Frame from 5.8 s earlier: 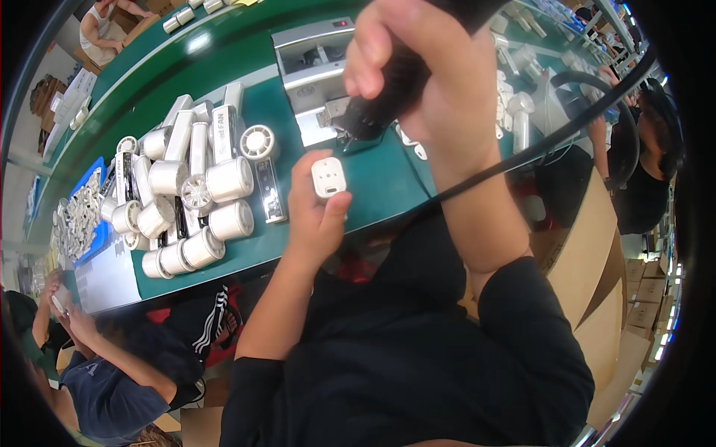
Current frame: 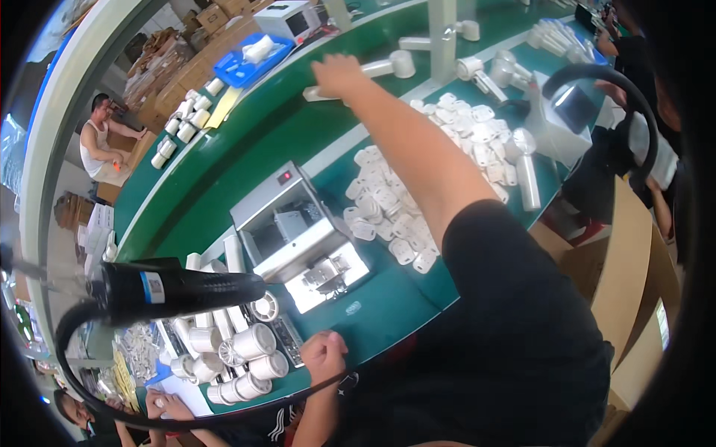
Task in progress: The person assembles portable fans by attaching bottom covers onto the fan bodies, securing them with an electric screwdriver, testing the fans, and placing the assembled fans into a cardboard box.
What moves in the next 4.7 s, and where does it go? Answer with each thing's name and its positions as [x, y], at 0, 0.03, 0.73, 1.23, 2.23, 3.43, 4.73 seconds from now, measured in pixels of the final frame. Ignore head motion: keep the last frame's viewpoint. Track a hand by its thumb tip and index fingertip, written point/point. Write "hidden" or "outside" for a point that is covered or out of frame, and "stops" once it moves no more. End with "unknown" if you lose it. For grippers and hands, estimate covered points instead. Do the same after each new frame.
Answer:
black electric screwdriver: [179, 291] [179, 291] [179, 291] [179, 291] [179, 291] [350, 250] [312, 190]
white portable fan: [327, 92] [326, 93] [355, 336] [313, 330] [328, 327] [332, 327] [322, 338]
white fan bottom cover: hidden hidden hidden hidden [320, 315] [328, 321] [316, 331]
left hand: [331, 332]/[335, 350] [332, 332]/[336, 349] [316, 336]/[310, 303] [335, 325]/[299, 310] [335, 331]/[309, 298] [342, 332]/[319, 304] [329, 343]/[308, 309]
right hand: [318, 88]/[317, 72] [326, 93]/[323, 77] [385, 350]/[360, 318] [421, 229]/[426, 219] [276, 284]/[285, 257] [200, 374]/[201, 298] [242, 276]/[250, 251]

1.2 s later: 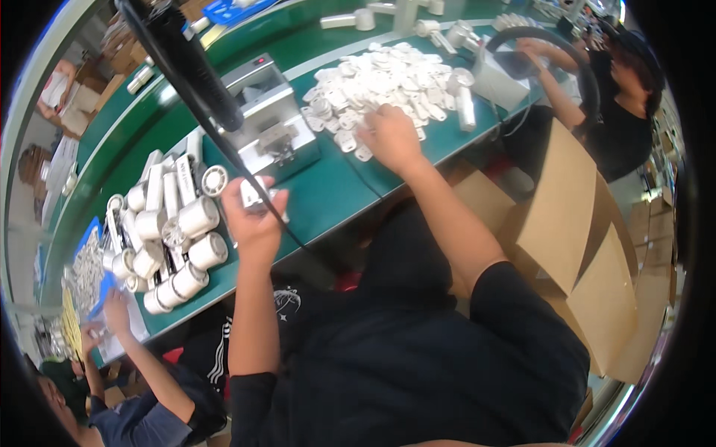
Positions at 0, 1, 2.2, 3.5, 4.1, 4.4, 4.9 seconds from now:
black electric screwdriver: [188, 61] [188, 61] [249, 96] [255, 78] [260, 81] [256, 83] [219, 106]
white portable fan: [257, 199] [273, 187] [276, 190] [266, 197] [263, 197] [264, 197] [271, 192]
white fan bottom cover: hidden [266, 174] [273, 183] [261, 188] [259, 189] [261, 188] [268, 185]
left hand: [280, 195]/[247, 177] [279, 186]/[258, 160] [285, 193]/[267, 167] [272, 196]/[257, 169] [270, 198]/[255, 169] [269, 196]/[254, 167] [281, 193]/[263, 169]
right hand: [366, 127]/[371, 120] [239, 103]/[251, 88] [191, 45]/[207, 31] [218, 81]/[228, 69] [228, 98]/[239, 84] [229, 100]/[234, 92] [162, 74]/[175, 60]

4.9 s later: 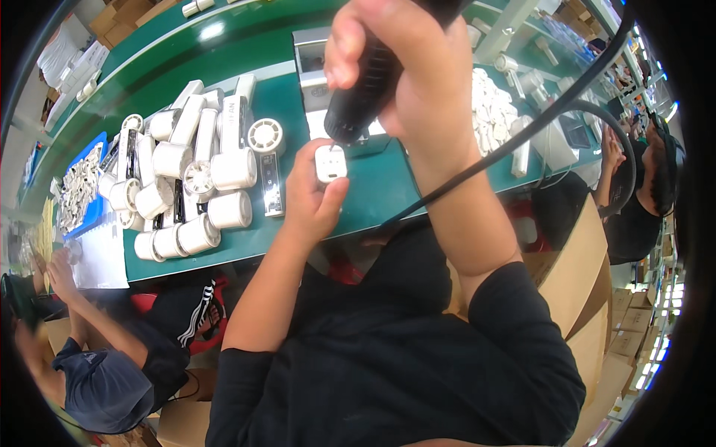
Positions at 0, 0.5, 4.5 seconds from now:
left hand: [344, 178]/[329, 144] [341, 176]/[323, 141] outside
right hand: outside outside [397, 1]/[386, 9]

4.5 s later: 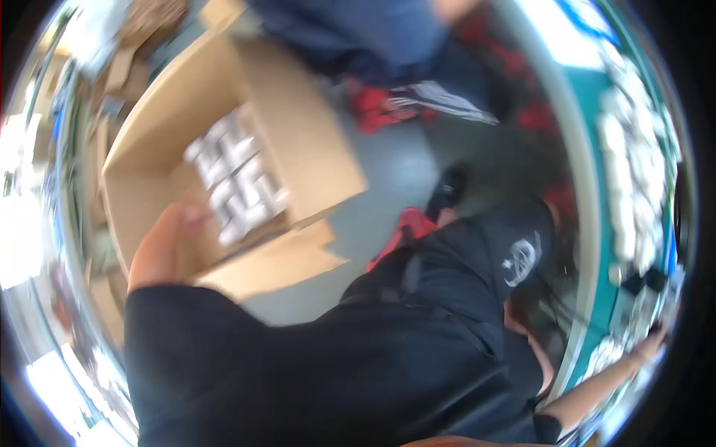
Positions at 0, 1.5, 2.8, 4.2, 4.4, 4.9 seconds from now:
white portable fan: hidden [646, 282] [622, 310] [625, 321] [622, 317] [620, 315]
white fan bottom cover: hidden hidden hidden [631, 320] [634, 310] [638, 307]
left hand: [203, 215]/[200, 228] [585, 294]/[582, 287] [619, 316]/[636, 305] [625, 331]/[636, 315] [632, 320]/[638, 306] [641, 308]/[641, 305]
right hand: [659, 318]/[656, 308] [642, 292]/[647, 289] [592, 353]/[592, 353] [636, 323]/[623, 334] [642, 317]/[628, 324] unknown

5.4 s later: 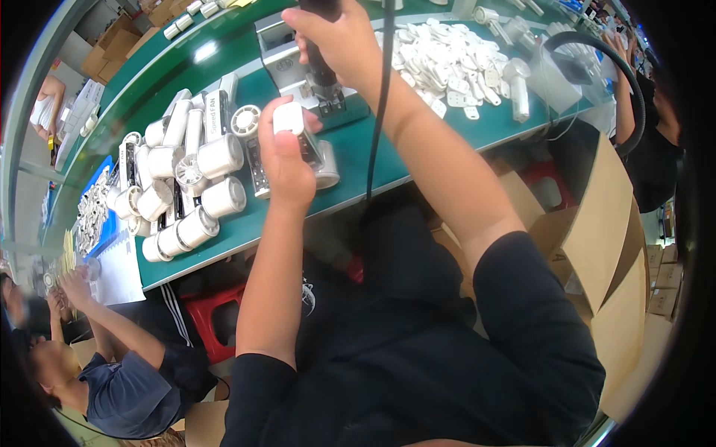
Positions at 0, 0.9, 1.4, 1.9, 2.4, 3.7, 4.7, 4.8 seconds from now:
black electric screwdriver: [320, 34] [323, 21] [305, 9] [291, 15] [309, 13] outside [319, 54] [321, 54]
white portable fan: [310, 148] [314, 150] [326, 147] [331, 138] [328, 144] [315, 149] stops
white fan bottom cover: [288, 118] [292, 125] [318, 121] [327, 119] [316, 119] [290, 120] stops
left hand: [285, 129]/[290, 98] [292, 136]/[293, 106] [327, 134]/[315, 103] [336, 130]/[323, 102] [326, 128]/[315, 101] [292, 129]/[293, 100] [291, 143]/[296, 107] [291, 143]/[296, 106]
right hand: [286, 13]/[302, 6] [286, 25]/[298, 8] outside outside outside [254, 17]/outside [288, 8]/[301, 7] [289, 9]/[302, 8]

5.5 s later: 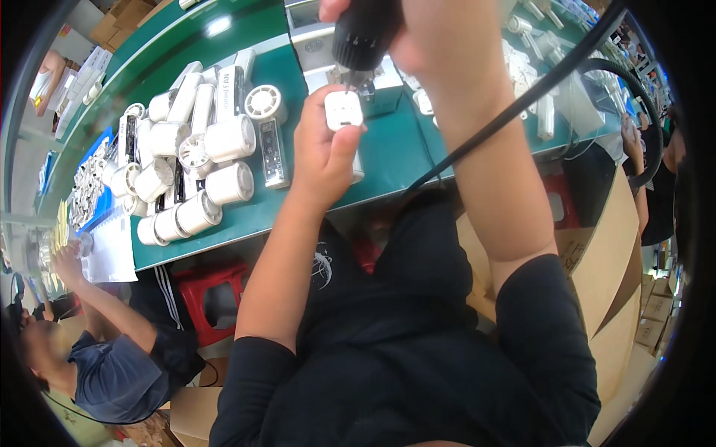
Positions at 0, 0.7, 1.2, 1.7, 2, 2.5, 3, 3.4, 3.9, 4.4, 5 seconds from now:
black electric screwdriver: [369, 22] outside outside outside stops
white portable fan: [349, 140] [332, 137] [324, 141] [325, 137] [331, 136] [317, 146] [321, 148] [332, 148] [309, 138] [171, 261] outside
white fan bottom cover: [343, 111] [307, 105] [300, 102] [318, 97] [318, 92] [286, 108] [289, 123] [315, 112] [280, 110] hidden hidden
left hand: [353, 127]/[342, 91] [300, 132]/[303, 91] [302, 116]/[296, 76] [322, 100]/[322, 74] [324, 97]/[321, 70] [285, 109]/[294, 87] [285, 115]/[297, 107] [312, 104]/[325, 108] [311, 115]/[282, 94] [121, 253]/[126, 183] outside/[146, 420]

